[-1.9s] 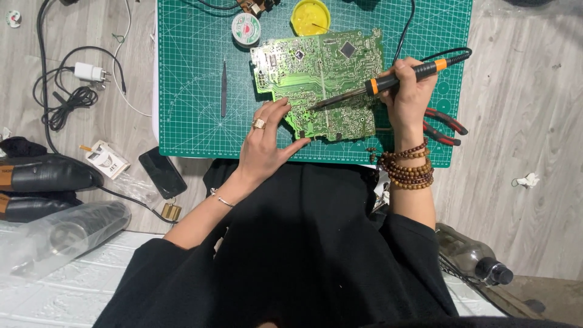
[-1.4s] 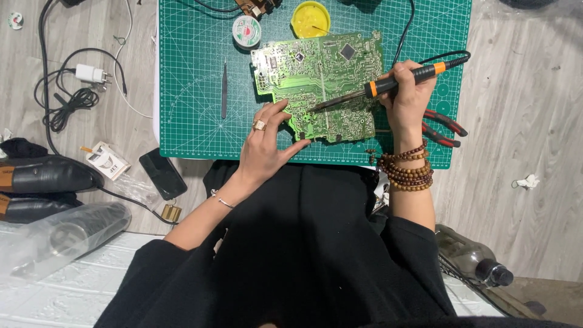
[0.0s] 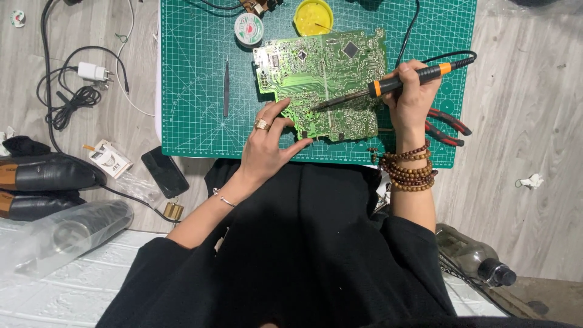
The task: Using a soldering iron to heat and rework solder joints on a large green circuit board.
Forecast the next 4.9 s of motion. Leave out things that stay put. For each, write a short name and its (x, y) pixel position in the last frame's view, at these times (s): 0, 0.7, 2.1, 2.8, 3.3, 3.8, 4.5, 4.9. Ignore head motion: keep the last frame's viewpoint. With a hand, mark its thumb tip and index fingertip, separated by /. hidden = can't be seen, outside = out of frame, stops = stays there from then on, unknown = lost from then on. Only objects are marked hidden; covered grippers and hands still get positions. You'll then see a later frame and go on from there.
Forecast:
black and orange soldering iron: (393, 84) (393, 84) (395, 88) (393, 90) (392, 91) (394, 93) stops
right hand: (404, 64)/(397, 77) (403, 66)/(397, 78) (411, 68)/(399, 85) (408, 70)/(394, 87) (408, 70)/(391, 88) (410, 72)/(396, 88) (410, 79)/(397, 92) (413, 81)/(400, 91)

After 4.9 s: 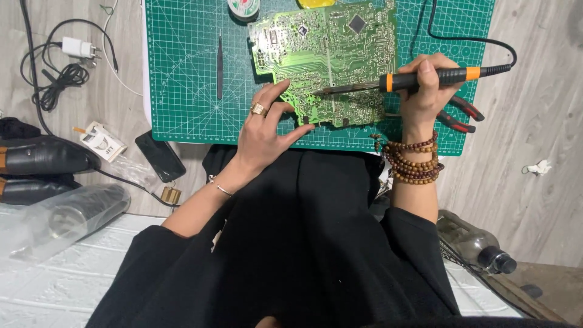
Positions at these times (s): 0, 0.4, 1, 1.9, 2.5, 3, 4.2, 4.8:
black and orange soldering iron: (405, 81) (406, 81) (405, 80) (406, 78) (405, 80) (420, 72) (420, 82) (412, 97)
left hand: (311, 125)/(290, 114) (313, 125)/(291, 114) (313, 126)/(292, 112) (313, 124)/(293, 105) (312, 126)/(295, 105) (297, 109)/(277, 81) (321, 96)/(320, 74) (327, 97)/(318, 80)
right hand: (427, 63)/(411, 74) (428, 64)/(415, 73) (428, 62)/(415, 74) (429, 62)/(412, 74) (428, 63)/(413, 75) (449, 67)/(423, 65) (453, 96)/(424, 88) (446, 100)/(427, 99)

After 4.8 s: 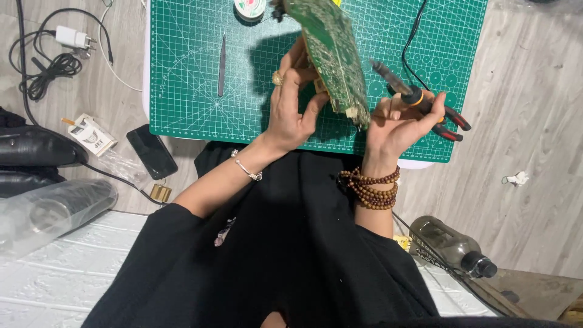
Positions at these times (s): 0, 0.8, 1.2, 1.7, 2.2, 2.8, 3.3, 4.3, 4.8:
large green circuit board: (334, 55) (336, 49) (329, 46) (314, 53) (313, 54) (314, 56) (315, 56) (316, 54) (321, 56)
black and orange soldering iron: (413, 95) (397, 93) (391, 94) (379, 96) (376, 100) (375, 100) (374, 100) (391, 87) (389, 99)
left hand: (330, 90)/(323, 73) (338, 99)/(323, 70) (308, 77)/(310, 66) (278, 84)/(284, 61) (277, 87)/(288, 61) (283, 85)/(292, 60) (279, 83)/(294, 63) (314, 107)/(310, 84) (328, 113)/(319, 88)
right hand: (445, 99)/(427, 97) (421, 101)/(405, 96) (422, 98)/(401, 95) (410, 97)/(389, 94) (408, 99)/(386, 97) (407, 97)/(384, 95) (407, 97)/(383, 92) (420, 104)/(403, 80) (424, 113)/(400, 96)

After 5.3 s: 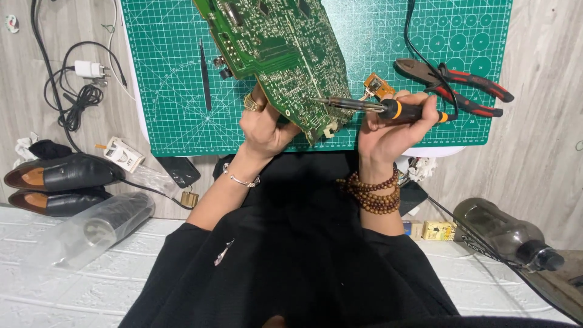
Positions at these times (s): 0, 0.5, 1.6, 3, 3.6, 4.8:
right hand: (438, 100)/(406, 105) (432, 98)/(401, 102) (429, 96)/(398, 100) (426, 96)/(396, 101) stops

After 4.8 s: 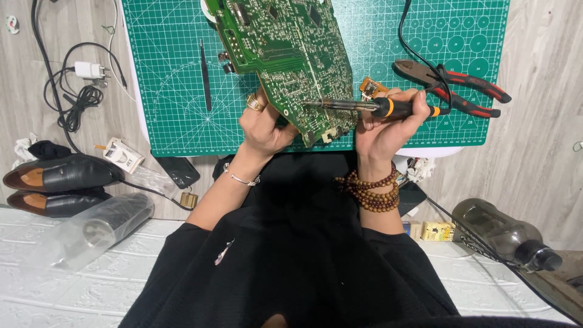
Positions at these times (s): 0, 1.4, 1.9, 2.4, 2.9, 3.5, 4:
left hand: (307, 118)/(295, 99) (302, 126)/(284, 90) (304, 123)/(290, 96) (302, 127)/(296, 102) (304, 118)/(295, 99) (303, 112)/(290, 89) (298, 114)/(290, 87)

